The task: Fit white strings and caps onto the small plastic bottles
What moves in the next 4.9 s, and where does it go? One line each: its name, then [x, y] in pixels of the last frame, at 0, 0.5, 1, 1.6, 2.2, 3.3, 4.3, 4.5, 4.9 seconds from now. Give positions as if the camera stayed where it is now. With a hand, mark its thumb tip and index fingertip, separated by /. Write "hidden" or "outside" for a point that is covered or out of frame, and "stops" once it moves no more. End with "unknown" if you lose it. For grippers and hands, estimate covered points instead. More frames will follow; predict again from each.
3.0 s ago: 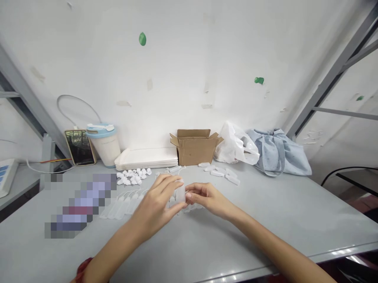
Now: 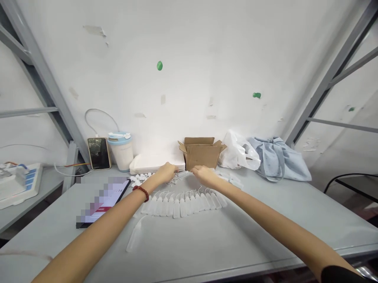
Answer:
small translucent plastic bottle: [179, 170] [177, 167] [177, 171] [193, 176] [188, 187] [190, 190] stops
white cap with string: hidden [171, 168] [158, 170] [168, 174] [178, 185] [183, 189] [188, 186] stops
left hand: [178, 172]/[176, 172] [170, 168]/[172, 171] [158, 170]/[161, 170] [171, 173]/[168, 172] [181, 184]/[180, 183] [185, 189]/[190, 194] [183, 192]/[186, 176] [188, 197]/[190, 182] [190, 202]/[191, 191]
right hand: [195, 173]/[191, 174] [184, 174]/[182, 176] [186, 174]/[180, 175] [199, 181]/[197, 179] [194, 192]/[190, 190] [191, 194]/[187, 191] [189, 191]/[186, 186] [189, 190]/[188, 186] [189, 191]/[191, 188]

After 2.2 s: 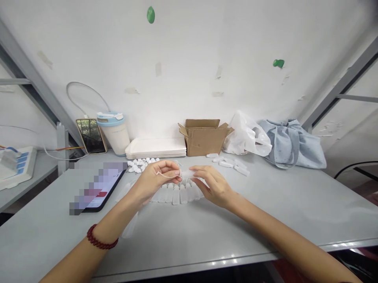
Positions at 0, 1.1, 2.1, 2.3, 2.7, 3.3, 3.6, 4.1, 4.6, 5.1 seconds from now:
small translucent plastic bottle: [190, 175] [192, 179] [191, 178] [193, 178] [195, 180] [185, 201] [148, 231] [140, 227] stops
white cap with string: [178, 172] [183, 176] [189, 173] [191, 172] [192, 174] [183, 190] [152, 215] [145, 211] stops
left hand: [182, 171]/[180, 170] [186, 177]/[191, 182] [183, 179]/[187, 162] [189, 186]/[192, 169] [191, 191]/[193, 178] [180, 205]/[184, 188] [140, 239]/[153, 215] [134, 236]/[147, 213] [132, 234]/[145, 211] [143, 214]/[151, 195]
right hand: [196, 179]/[192, 178] [192, 182]/[188, 178] [190, 180]/[188, 173] [190, 178]/[190, 173] [191, 179]/[193, 175] [184, 192]/[187, 185] [187, 183]/[188, 184] [188, 183]/[188, 184] [189, 182]/[189, 184] [197, 169]/[197, 170]

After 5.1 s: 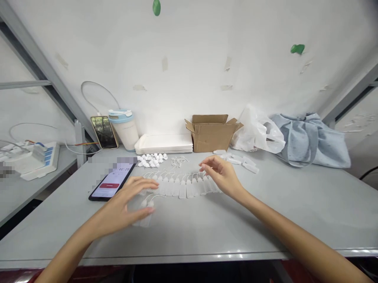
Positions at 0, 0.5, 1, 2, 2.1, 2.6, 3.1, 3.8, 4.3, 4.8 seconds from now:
small translucent plastic bottle: [220, 153] [220, 154] [220, 152] [197, 166] [195, 170] [197, 172] [194, 175] [192, 176] [166, 197] [153, 220]
white cap with string: hidden [173, 161] [171, 155] [184, 163] [187, 167] [190, 169] [189, 169] [194, 167] [170, 185] [158, 204]
left hand: [151, 205]/[159, 189] [173, 163]/[176, 164] [174, 156]/[174, 157] [187, 163]/[184, 164] [190, 167]/[187, 167] [191, 168]/[191, 170] [192, 170]/[189, 175] [193, 183]/[195, 168] [165, 208]/[172, 186] [148, 228]/[161, 209]
right hand: [203, 165]/[203, 166] [223, 155]/[217, 154] [225, 155]/[217, 152] [204, 168]/[197, 161] [200, 174]/[193, 165] [198, 179]/[195, 167] [195, 181]/[192, 168] [196, 174]/[189, 169] [191, 182]/[187, 181] [197, 173]/[196, 177]

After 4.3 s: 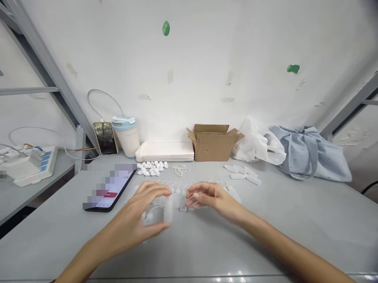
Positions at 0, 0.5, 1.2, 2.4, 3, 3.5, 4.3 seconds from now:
small translucent plastic bottle: [168, 210] [153, 235] stops
small translucent plastic bottle: [230, 168] [230, 168] hidden [230, 168] [216, 166] [199, 185] [200, 184]
white cap with string: [171, 196] [158, 216] stops
white cap with string: hidden hidden hidden [170, 164] [181, 169] [193, 180] [196, 180]
left hand: [166, 221]/[173, 197] [146, 243]/[160, 222] [152, 167]/[156, 164] [167, 168]/[177, 162] [181, 171]/[186, 172] [191, 182]/[195, 183] [192, 183]/[198, 187]
right hand: [193, 194]/[189, 192] [200, 184]/[198, 188] [218, 164]/[216, 167] [232, 169]/[225, 171] [218, 169]/[213, 170] [201, 191]/[195, 181] [202, 189]/[196, 179]

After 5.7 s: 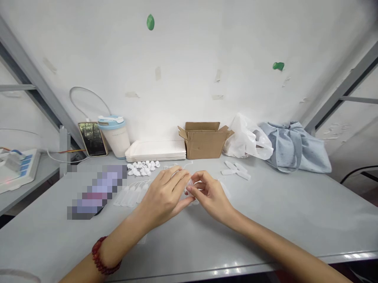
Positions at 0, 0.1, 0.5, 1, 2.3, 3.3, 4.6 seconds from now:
small translucent plastic bottle: [190, 186] [191, 186] [174, 212] [150, 241] [150, 235] stops
small translucent plastic bottle: [229, 172] [229, 172] [229, 172] [229, 172] hidden [226, 171] [190, 188]
white cap with string: [190, 180] [190, 180] [175, 197] [153, 222] stops
white cap with string: hidden hidden hidden hidden [159, 165] [157, 158] [181, 185]
left hand: [192, 193]/[191, 179] [192, 191]/[192, 179] [174, 215]/[182, 194] [143, 251]/[158, 230] [159, 165]/[164, 166] [156, 161]/[160, 160] [184, 187]/[186, 185]
right hand: [188, 186]/[191, 182] [188, 186]/[192, 182] [192, 182]/[193, 181] [191, 184]/[191, 184] [224, 165]/[216, 164] [234, 172]/[221, 168] [198, 191]/[198, 195]

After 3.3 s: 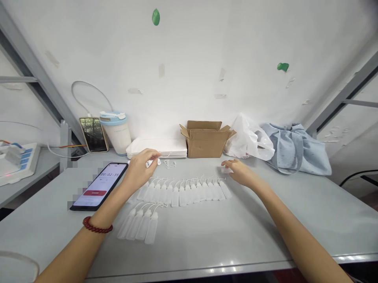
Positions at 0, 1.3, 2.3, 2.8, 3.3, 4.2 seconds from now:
small translucent plastic bottle: [227, 171] [192, 186] [193, 191] [195, 186] [192, 196] [159, 238]
white cap with string: [158, 156] [182, 183] [187, 186] [191, 179] [190, 188] [162, 222]
left hand: [158, 159]/[161, 157] [186, 185]/[187, 183] [190, 187]/[191, 189] [192, 191]/[194, 180] [191, 204]/[197, 193] [143, 249]/[163, 229]
right hand: [234, 172]/[222, 167] [200, 189]/[200, 193] [193, 198]/[189, 184] [196, 191]/[196, 183] [193, 196]/[196, 192] [201, 190]/[197, 191]

